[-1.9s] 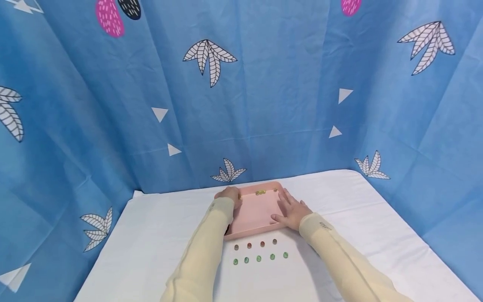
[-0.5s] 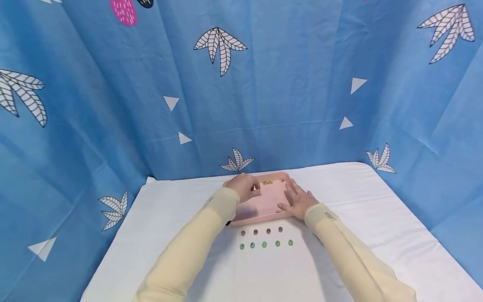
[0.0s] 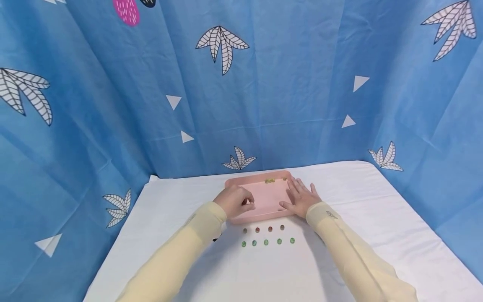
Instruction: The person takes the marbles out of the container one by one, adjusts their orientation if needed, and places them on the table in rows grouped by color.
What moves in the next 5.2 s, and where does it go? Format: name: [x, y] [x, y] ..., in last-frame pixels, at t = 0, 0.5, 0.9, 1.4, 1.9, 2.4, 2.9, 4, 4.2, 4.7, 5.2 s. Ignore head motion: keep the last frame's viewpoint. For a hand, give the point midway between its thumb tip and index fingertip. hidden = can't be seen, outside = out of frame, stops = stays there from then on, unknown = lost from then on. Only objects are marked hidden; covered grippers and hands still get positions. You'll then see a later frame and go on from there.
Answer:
yellow-green glass marble: [248, 201] [232, 216] [227, 223] [231, 241] [241, 255] [243, 258] [242, 260] stops
left hand: [251, 208] [235, 221] [230, 228] [232, 246] [240, 259] [240, 264] [239, 264] [244, 220] [245, 208] [251, 190] [254, 183]

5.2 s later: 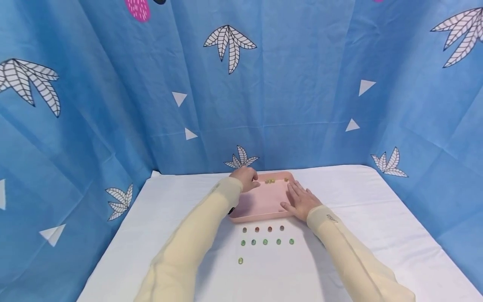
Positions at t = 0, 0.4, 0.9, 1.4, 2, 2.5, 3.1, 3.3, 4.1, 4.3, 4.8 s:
yellow-green glass marble: [266, 182] [266, 182] [266, 182] [266, 182] [266, 182] hidden hidden hidden [260, 187] [255, 190] [249, 198]
left hand: [256, 183] [258, 184] [258, 187] [260, 188] [263, 187] [265, 189] [270, 189] [270, 190] [260, 192] [256, 193] [252, 201]

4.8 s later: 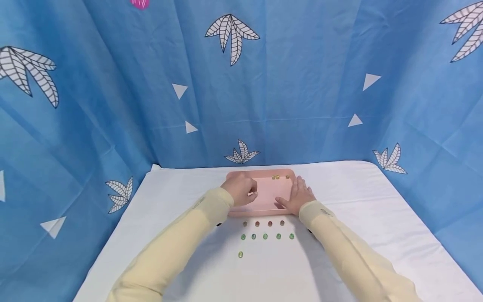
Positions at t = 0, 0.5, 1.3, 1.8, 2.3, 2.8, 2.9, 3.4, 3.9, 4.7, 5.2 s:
yellow-green glass marble: [251, 193] [246, 204] [249, 234] [254, 244] [256, 250] [257, 252] [257, 252] [256, 256] stops
left hand: [253, 195] [248, 207] [248, 239] [249, 248] [251, 254] [252, 255] [253, 255] [255, 245] [257, 221] [269, 191] [277, 180]

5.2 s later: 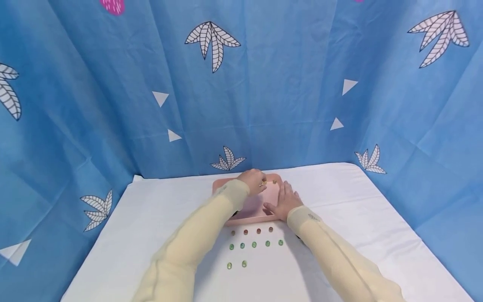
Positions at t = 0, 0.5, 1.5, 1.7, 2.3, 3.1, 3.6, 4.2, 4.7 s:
yellow-green glass marble: [275, 182] [275, 182] hidden hidden hidden hidden hidden hidden [245, 201]
left hand: [263, 185] [267, 187] [272, 194] [273, 193] [277, 191] [277, 195] [270, 195] [259, 194] [247, 204]

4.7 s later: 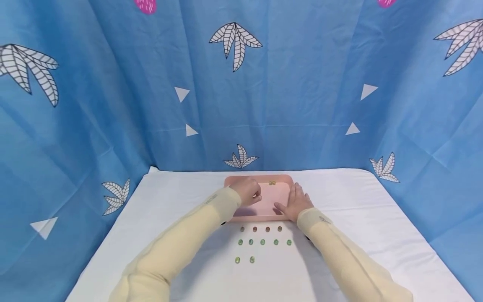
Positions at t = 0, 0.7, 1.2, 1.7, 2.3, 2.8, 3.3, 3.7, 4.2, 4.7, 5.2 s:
yellow-green glass marble: [256, 195] [255, 223] [267, 248] [269, 256] [267, 259] [268, 263] stops
left hand: [258, 199] [254, 227] [264, 253] [264, 262] [262, 263] [266, 247] [266, 209] [265, 188] [265, 180] [266, 184] [268, 189]

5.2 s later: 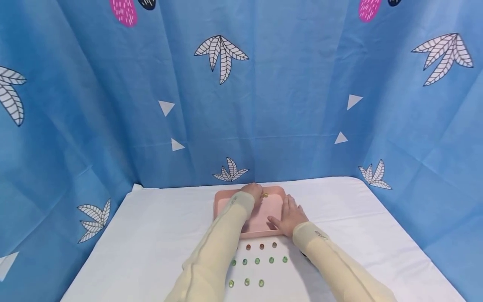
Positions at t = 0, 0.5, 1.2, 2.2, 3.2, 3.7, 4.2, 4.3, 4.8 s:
yellow-green glass marble: [263, 195] hidden hidden hidden [258, 201] [258, 210] [262, 223] [263, 226] [274, 242]
left hand: [259, 201] [262, 199] [261, 203] [261, 207] [261, 204] [262, 212] [264, 227] [265, 229] [272, 245]

